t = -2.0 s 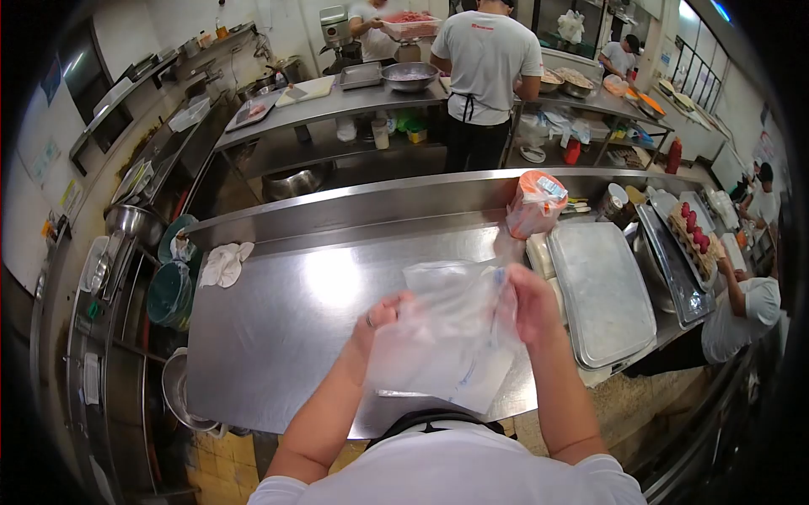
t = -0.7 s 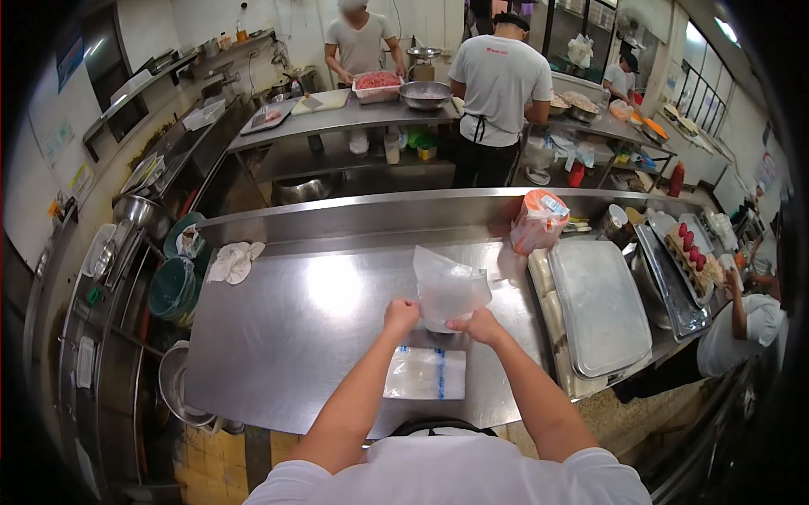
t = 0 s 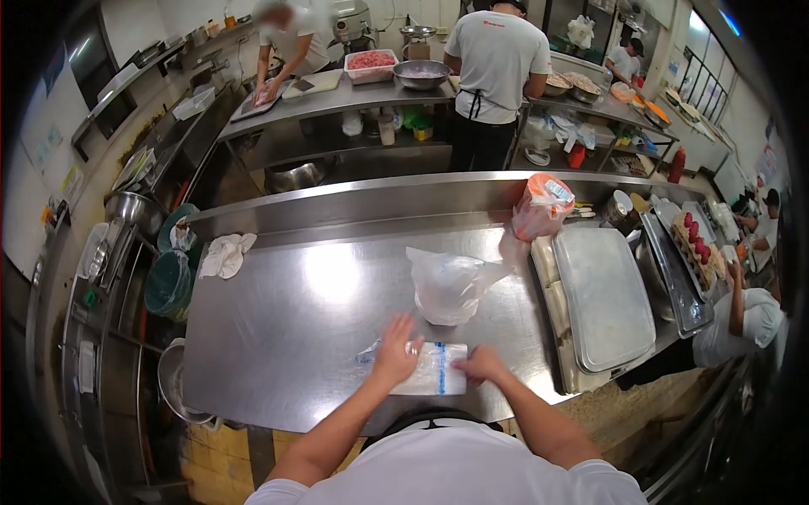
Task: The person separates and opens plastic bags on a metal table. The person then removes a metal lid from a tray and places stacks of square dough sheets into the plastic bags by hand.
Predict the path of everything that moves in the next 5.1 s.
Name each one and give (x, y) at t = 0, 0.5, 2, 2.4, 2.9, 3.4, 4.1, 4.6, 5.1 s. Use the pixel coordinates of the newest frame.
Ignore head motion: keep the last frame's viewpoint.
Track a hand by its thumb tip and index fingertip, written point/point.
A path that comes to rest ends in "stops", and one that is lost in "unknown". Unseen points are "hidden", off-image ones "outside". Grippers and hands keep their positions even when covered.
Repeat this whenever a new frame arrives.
pack of plastic bags with blue print: (423, 369) (417, 370) (417, 352) (417, 352) (417, 352) (423, 363) (416, 368) stops
clear plastic bag: hidden (466, 369) (466, 368) (456, 294) (460, 286) (453, 285) stops
clear plastic bag: hidden hidden hidden hidden hidden hidden (475, 363) (469, 386) (464, 389)
left hand: (421, 341)/(409, 319) (417, 382)/(406, 358) (425, 333)/(424, 336) (423, 272)/(424, 278) (434, 303)/(427, 281) (429, 340)/(410, 310) (418, 379)/(406, 351) (460, 373)/(462, 371) (454, 381)/(454, 385)
right hand: (457, 367)/(467, 373) (487, 355)/(486, 363) (513, 310)/(512, 323) (482, 279)/(479, 281) (461, 309)/(465, 283) (455, 369)/(467, 374) (508, 348)/(505, 347) (480, 361)/(480, 365) (496, 342)/(491, 352)

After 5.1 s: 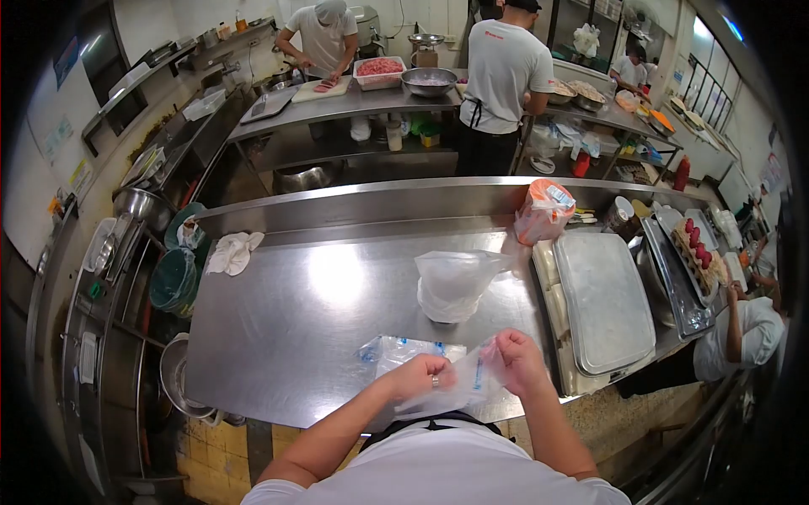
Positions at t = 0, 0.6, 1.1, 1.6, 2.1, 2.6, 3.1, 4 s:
pack of plastic bags with blue print: (404, 357) (404, 357) (404, 357) (404, 357) (421, 365) (420, 366) (415, 347) (415, 347)
clear plastic bag: (461, 383) (445, 288) (449, 284) stops
left hand: (452, 375)/(452, 380) (434, 257)/(432, 267) (425, 278)/(427, 274) (439, 311)/(419, 278) (418, 376)/(407, 349) (425, 375)/(412, 347) (454, 366)/(457, 363) (456, 358)/(457, 361)
right hand: (494, 337)/(488, 346) (477, 254)/(479, 270) (477, 276)/(476, 274) (460, 323)/(471, 299) (467, 371)/(468, 375) (506, 349)/(504, 356) (478, 357)/(481, 368) (478, 341)/(474, 353)

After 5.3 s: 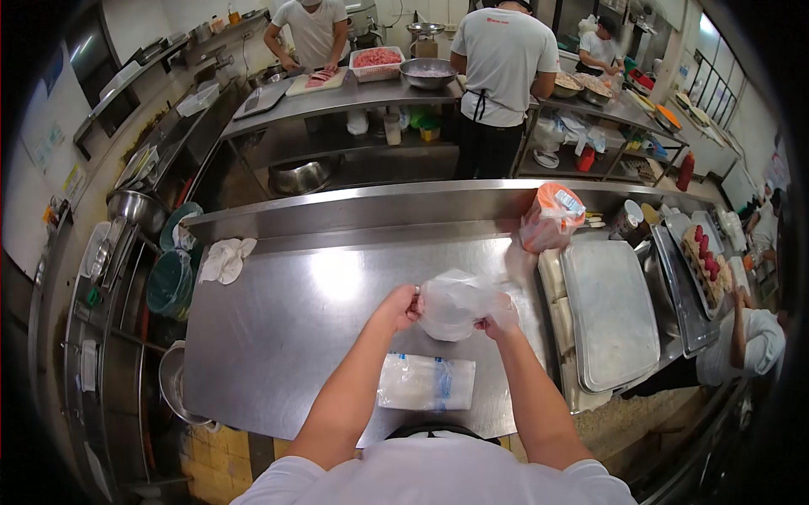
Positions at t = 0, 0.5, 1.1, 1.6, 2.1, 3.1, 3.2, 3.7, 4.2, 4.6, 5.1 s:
clear plastic bag: hidden hidden hidden hidden (481, 389) (448, 416) (445, 412) (449, 334) (453, 300) stops
left hand: (419, 292)/(423, 295) (434, 314)/(426, 282) (434, 326)/(418, 297) (418, 396)/(410, 369) (425, 397)/(415, 367) (456, 399)/(456, 404) (443, 376)/(441, 384) (422, 273)/(419, 287) (420, 292)/(420, 287) (442, 317)/(433, 291) (430, 333)/(410, 301)
right hand: (478, 298)/(478, 301) (457, 328)/(462, 298) (451, 335)/(461, 306) (472, 379)/(473, 385) (511, 370)/(511, 375) (489, 371)/(480, 382) (484, 376)/(476, 388) (516, 275)/(512, 288) (480, 284)/(480, 284) (448, 326)/(459, 278) (460, 346)/(469, 325)

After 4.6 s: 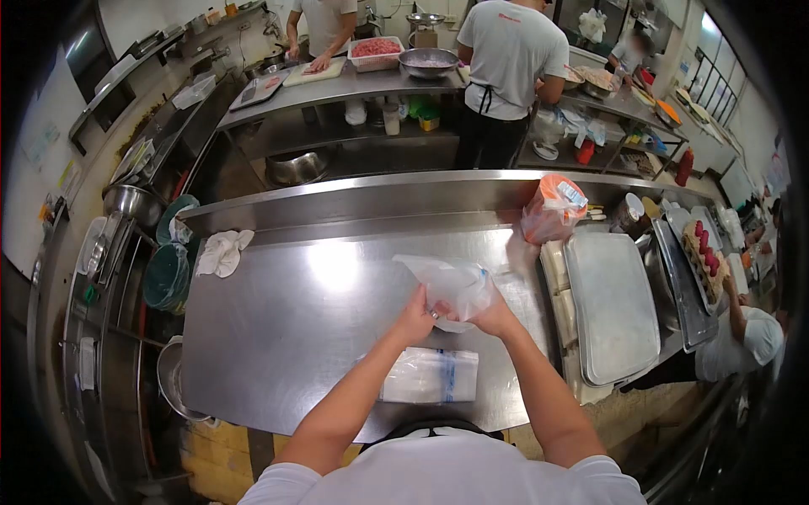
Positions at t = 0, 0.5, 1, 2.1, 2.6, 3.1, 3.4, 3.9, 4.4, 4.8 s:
pack of plastic bags with blue print: (430, 376) (430, 376) (404, 377) (368, 260) (411, 241) stops
clear plastic bag: (453, 288) (455, 290) (457, 289) (457, 289) (457, 289) (467, 283) (500, 275) (527, 270) stops
container draped with plastic bags: (455, 309) (455, 309) (455, 309) (455, 309) (455, 309) (462, 296) (491, 287) (518, 283) stops
rectangular metal tray lid: (612, 306) (612, 306) (612, 306) (612, 306) (612, 306) (612, 306) (615, 310) (620, 309) (655, 287) (438, 239)
left hand: (446, 309)/(436, 282) (434, 325)/(413, 293) (415, 405)/(410, 388) (369, 264)/(369, 258) (402, 336)/(396, 325) (473, 324)/(457, 295) (502, 313)/(474, 290) (521, 320)/(483, 294) (500, 376)/(473, 346) (368, 411)/(330, 391)
right hand: (453, 318)/(464, 269) (464, 339)/(473, 316) (442, 385)/(455, 367) (492, 385)/(494, 378) (605, 388)/(610, 386) (624, 381)/(621, 380) (630, 369)/(626, 373) (629, 370)/(629, 359) (664, 390)/(663, 366) (537, 365)/(534, 319)

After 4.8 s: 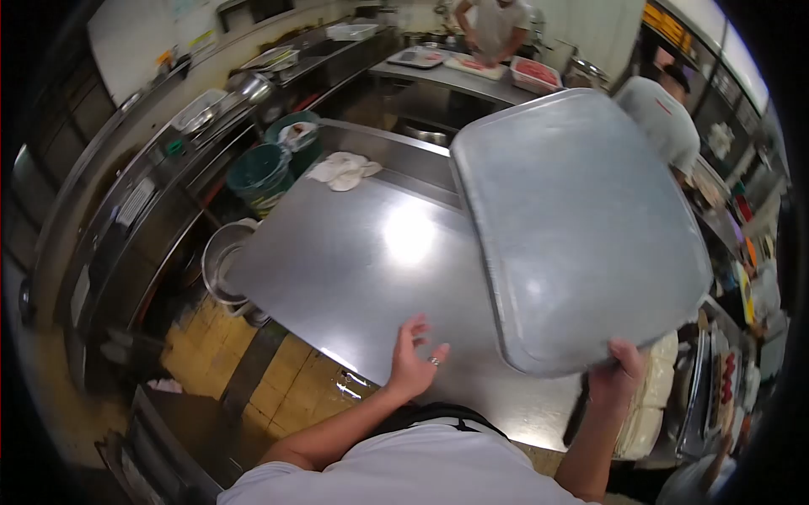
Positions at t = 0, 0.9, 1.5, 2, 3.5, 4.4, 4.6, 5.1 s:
pack of plastic bags with blue print: (517, 243) (517, 243) (517, 243) (517, 243) (610, 370) (665, 305) stops
clear plastic bag: (603, 306) (603, 306) (603, 306) (603, 306) (603, 306) (603, 306) (627, 287) (583, 385)
rectangular metal tray lid: (579, 231) (266, 242) (285, 237) stops
left hand: (446, 349)/(423, 316) (263, 294)/(257, 287) (278, 301)/(273, 307) (479, 360)/(474, 354) (599, 372)/(602, 364) (584, 374)/(581, 368) (572, 378)/(570, 373) (580, 371)/(582, 367)
right hand: (618, 346)/(622, 315) (329, 329)/(330, 315) (476, 400)/(478, 399) (582, 423)/(577, 424) (645, 378)/(637, 383) (641, 292)/(644, 278) (658, 279)/(655, 277) (647, 375)/(641, 374)

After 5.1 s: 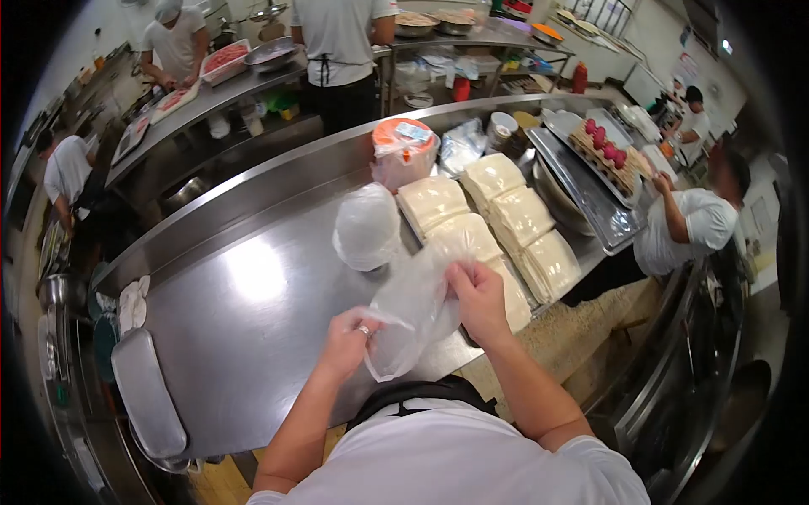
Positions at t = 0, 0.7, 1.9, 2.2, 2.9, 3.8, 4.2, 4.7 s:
clear plastic bag: (411, 313) (335, 401) (289, 327) (324, 314) (319, 305) (327, 311) (334, 316) (343, 332)
stack of square dough sheets: (511, 300) (495, 297) (495, 301) (409, 330) (366, 322) (363, 331) (358, 357) (369, 334)
left hand: (374, 321)/(377, 312) (320, 373)/(330, 367) (276, 288)/(276, 284) (295, 294)/(295, 291) (316, 352)/(309, 346) (316, 351)/(310, 347) (326, 319)/(321, 308) (326, 361)/(321, 356)
right hand: (451, 267)/(446, 267) (481, 307)/(485, 284) (526, 302)/(504, 279) (441, 337)/(410, 316) (383, 325)/(360, 312) (373, 344)/(363, 316) (364, 368)/(353, 349) (376, 342)/(363, 318)

